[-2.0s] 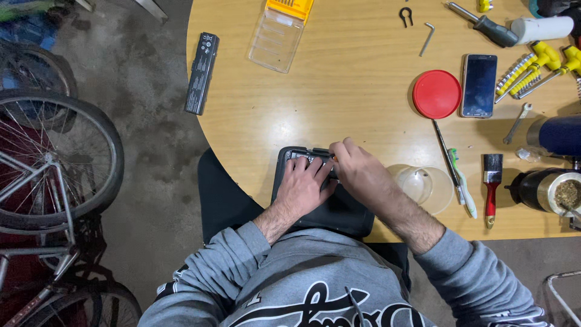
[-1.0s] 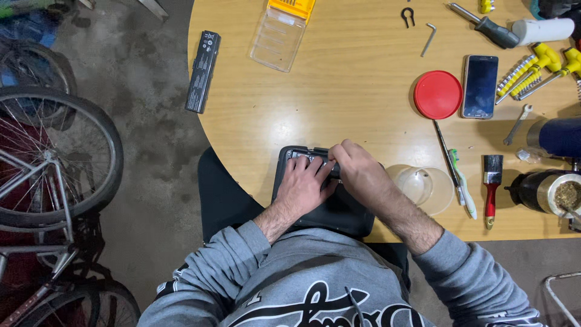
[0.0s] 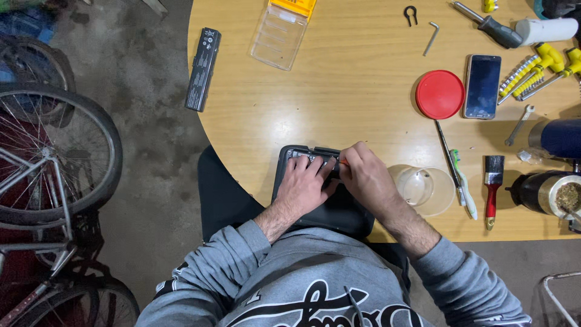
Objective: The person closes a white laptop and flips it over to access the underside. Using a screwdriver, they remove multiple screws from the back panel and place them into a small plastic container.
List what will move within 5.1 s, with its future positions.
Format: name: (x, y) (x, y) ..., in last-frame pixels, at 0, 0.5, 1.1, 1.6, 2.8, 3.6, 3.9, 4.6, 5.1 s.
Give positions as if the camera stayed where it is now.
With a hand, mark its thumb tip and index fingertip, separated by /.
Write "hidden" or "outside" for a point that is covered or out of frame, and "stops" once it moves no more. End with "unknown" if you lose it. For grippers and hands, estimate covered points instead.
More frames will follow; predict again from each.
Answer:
small red and orange screwdriver: (344, 163) (346, 164) (348, 165) (347, 165) (360, 174) (358, 174) (358, 175) (355, 171) (355, 170)
left hand: (337, 183)/(333, 161) (336, 183)/(333, 161) (335, 184)/(334, 162) (337, 183)/(332, 161) (329, 169)/(328, 160) (328, 169)/(328, 166) (328, 169)/(328, 165) (329, 171)/(330, 162) (334, 173)/(333, 159)
right hand: (342, 165)/(344, 161) (340, 163)/(341, 162) (346, 165)/(346, 164) (344, 166)/(345, 163) (350, 170)/(361, 167) (350, 172)/(360, 169) (349, 172)/(359, 169) (347, 168)/(354, 171) (347, 167)/(353, 169)

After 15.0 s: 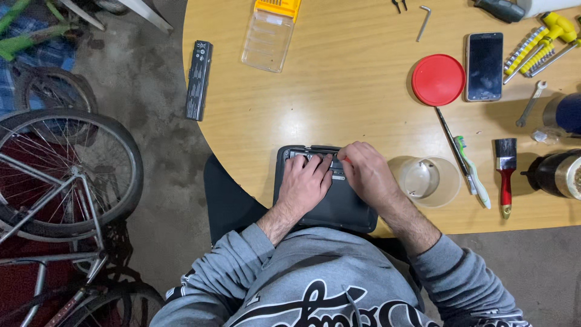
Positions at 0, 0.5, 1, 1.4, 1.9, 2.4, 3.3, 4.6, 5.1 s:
small red and orange screwdriver: (346, 161) (353, 166) (353, 169) (357, 169) (352, 168) (350, 167) (356, 167) stops
right hand: (345, 162)/(342, 160) (346, 165)/(347, 164) (347, 168)/(350, 170) stops

